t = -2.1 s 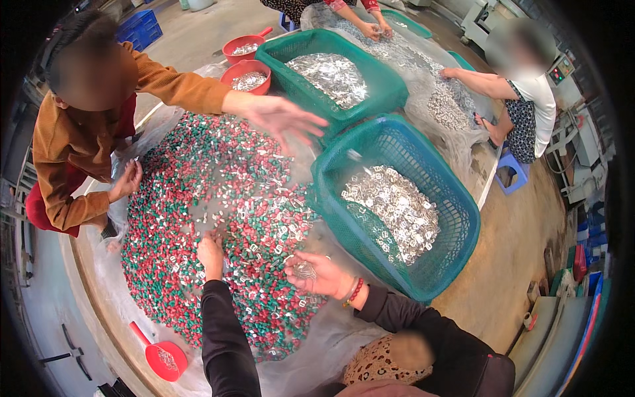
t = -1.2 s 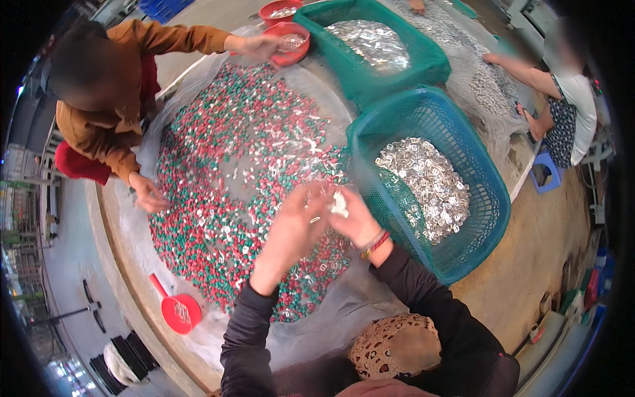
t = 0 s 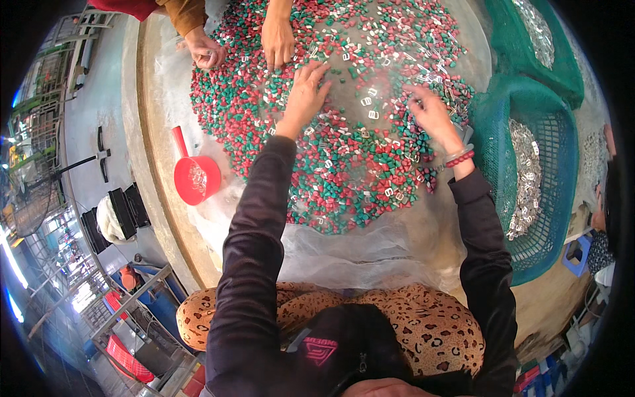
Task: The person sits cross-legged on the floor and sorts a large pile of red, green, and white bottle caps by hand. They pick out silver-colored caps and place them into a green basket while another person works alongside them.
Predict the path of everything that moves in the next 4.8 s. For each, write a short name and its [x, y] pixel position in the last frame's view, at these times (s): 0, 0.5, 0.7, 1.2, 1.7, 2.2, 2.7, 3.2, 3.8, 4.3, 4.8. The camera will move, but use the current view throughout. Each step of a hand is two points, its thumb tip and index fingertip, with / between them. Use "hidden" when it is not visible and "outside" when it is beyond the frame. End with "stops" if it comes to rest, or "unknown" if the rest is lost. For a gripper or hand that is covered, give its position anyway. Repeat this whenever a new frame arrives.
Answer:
left hand: [327, 85]/[327, 65] [330, 95]/[327, 85] [322, 60]/[313, 61] [346, 91]/[350, 82] [358, 118]/[350, 114] [333, 134]/[343, 126] [350, 93]/[353, 87] [352, 96]/[351, 92] [307, 92]/[318, 84] [405, 172]/[403, 179] [384, 143]/[391, 132]
right hand: [409, 103]/[405, 86] [378, 133]/[375, 124] [386, 132]/[383, 129] [412, 113]/[405, 98] [398, 115]/[399, 113] [384, 111]/[376, 108] [376, 110]/[377, 104] [401, 87]/[392, 85] [377, 107]/[377, 103] [469, 120]/[464, 138] [417, 142]/[416, 133]

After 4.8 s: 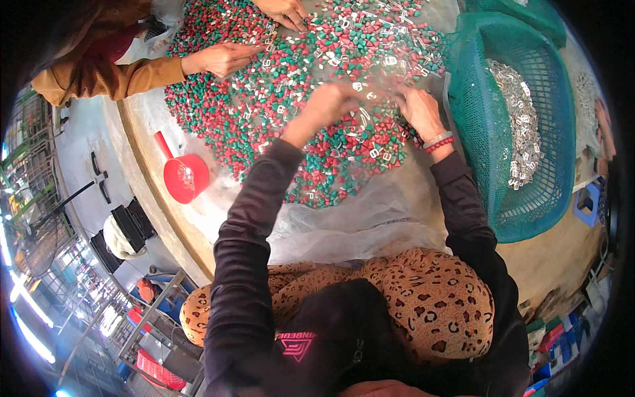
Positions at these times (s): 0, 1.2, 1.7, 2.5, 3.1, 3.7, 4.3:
left hand: [359, 104]/[365, 92] [359, 116]/[358, 110] [317, 100]/[324, 94] [320, 104]/[329, 108] [345, 114]/[337, 114] [313, 87]/[316, 82] [305, 76]/[306, 82]
right hand: [397, 98]/[394, 90] [389, 125]/[391, 134] [372, 129]/[378, 122] [369, 125]/[375, 119] [411, 88]/[414, 103] [385, 94]/[378, 90] [349, 150]/[337, 143]

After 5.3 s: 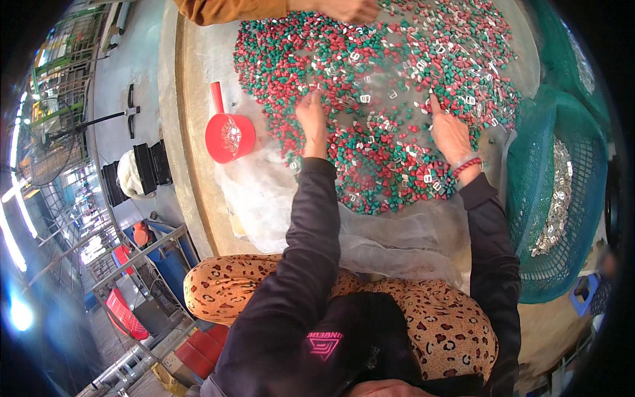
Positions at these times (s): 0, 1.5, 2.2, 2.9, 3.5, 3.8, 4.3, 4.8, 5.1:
handful of silver metal pieces: hidden [470, 134] [462, 153] [463, 152] [468, 153] [466, 152] [443, 153] [439, 156] [426, 152]
left hand: [319, 91]/[323, 92] [389, 111]/[385, 106] [341, 88]/[343, 80] [337, 77]/[333, 74] [334, 69]/[330, 68] [342, 97]/[343, 92] [356, 113]/[351, 105] [348, 115]/[342, 109] [350, 108]/[345, 106]
right hand: [439, 121]/[436, 94] [476, 118]/[451, 107] [460, 124]/[462, 143] [460, 130]/[458, 138] [466, 128]/[466, 143] [465, 128]/[465, 142] [448, 136]/[438, 137] [442, 139]/[434, 142] [438, 133]/[415, 131]

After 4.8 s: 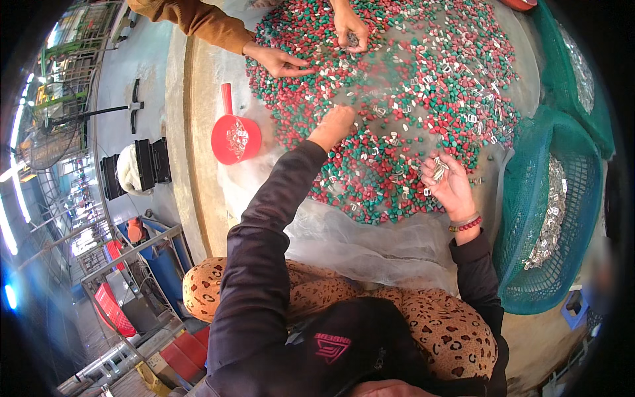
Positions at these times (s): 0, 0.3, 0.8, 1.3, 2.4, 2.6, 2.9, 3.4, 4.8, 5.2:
handful of silver metal pieces: [440, 170] [428, 166] [443, 163] [450, 171] [450, 168] [453, 169] [454, 162] hidden hidden hidden
left hand: [353, 127]/[348, 121] [356, 120]/[352, 117] [388, 109]/[390, 100] [359, 92]/[355, 88] [329, 89]/[326, 83] [377, 104]/[374, 97] [403, 119]/[402, 106] [385, 118]/[383, 94] [462, 164]/[475, 153] [431, 119]/[439, 102]
right hand: [443, 154]/[435, 156] [440, 148]/[419, 145] [449, 143]/[442, 146] [452, 149]/[447, 157] [458, 147]/[444, 149] [461, 146]/[442, 150] [463, 139]/[454, 148] [471, 141]/[471, 163] [517, 80]/[529, 68] [485, 140]/[492, 124]

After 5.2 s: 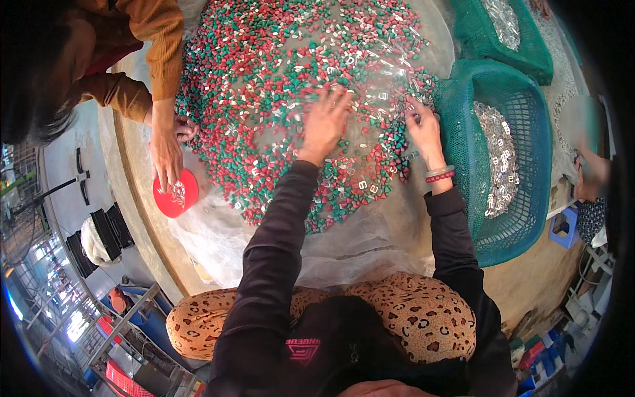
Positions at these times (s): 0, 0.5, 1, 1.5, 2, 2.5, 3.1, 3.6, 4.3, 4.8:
small bunch of silver metal pins: hidden hidden hidden hidden hidden [346, 116] [332, 115] [320, 114] hidden hidden
left hand: [346, 114]/[350, 95] [351, 99]/[355, 88] [332, 110]/[333, 104] [353, 112]/[356, 107] [357, 115]/[358, 109] [347, 114]/[351, 110] [363, 109]/[366, 106] [320, 110]/[330, 108] [358, 105]/[352, 100] [355, 103]/[355, 97]
right hand: [407, 116]/[411, 97] [396, 125]/[396, 116] [393, 127]/[395, 120] [374, 128]/[377, 122] [412, 135]/[412, 128] [400, 128]/[404, 120] [421, 137]/[417, 140] [415, 104]/[420, 102] [428, 125]/[425, 128] [408, 126]/[408, 123]

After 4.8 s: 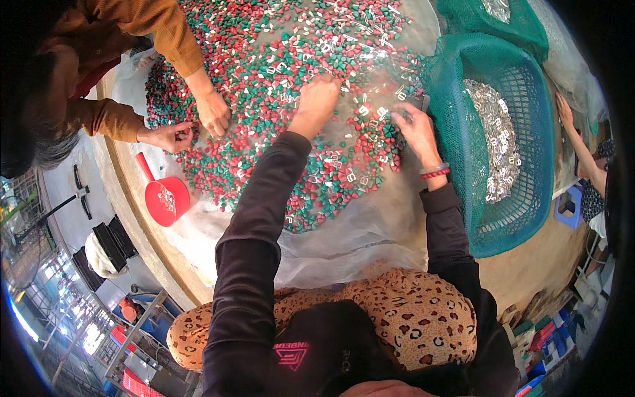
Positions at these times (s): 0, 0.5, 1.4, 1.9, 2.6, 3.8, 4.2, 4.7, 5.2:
handful of silver metal pieces: hidden hidden hidden hidden hidden [417, 117] [417, 92] [415, 99] [412, 109]
left hand: [338, 91]/[337, 86] [328, 97]/[335, 94] [368, 102]/[361, 98] [325, 90]/[334, 86] [312, 100]/[315, 96] [378, 83]/[382, 85] [355, 59]/[364, 59] [354, 86]/[351, 82] [328, 74]/[339, 75]
right hand: [396, 111]/[396, 108] [386, 122]/[385, 116] [383, 121]/[384, 119] [410, 102]/[413, 96] [406, 107]/[412, 97] [417, 111]/[413, 112] [415, 84]/[410, 81] [387, 90]/[392, 90] [416, 96]/[407, 101]

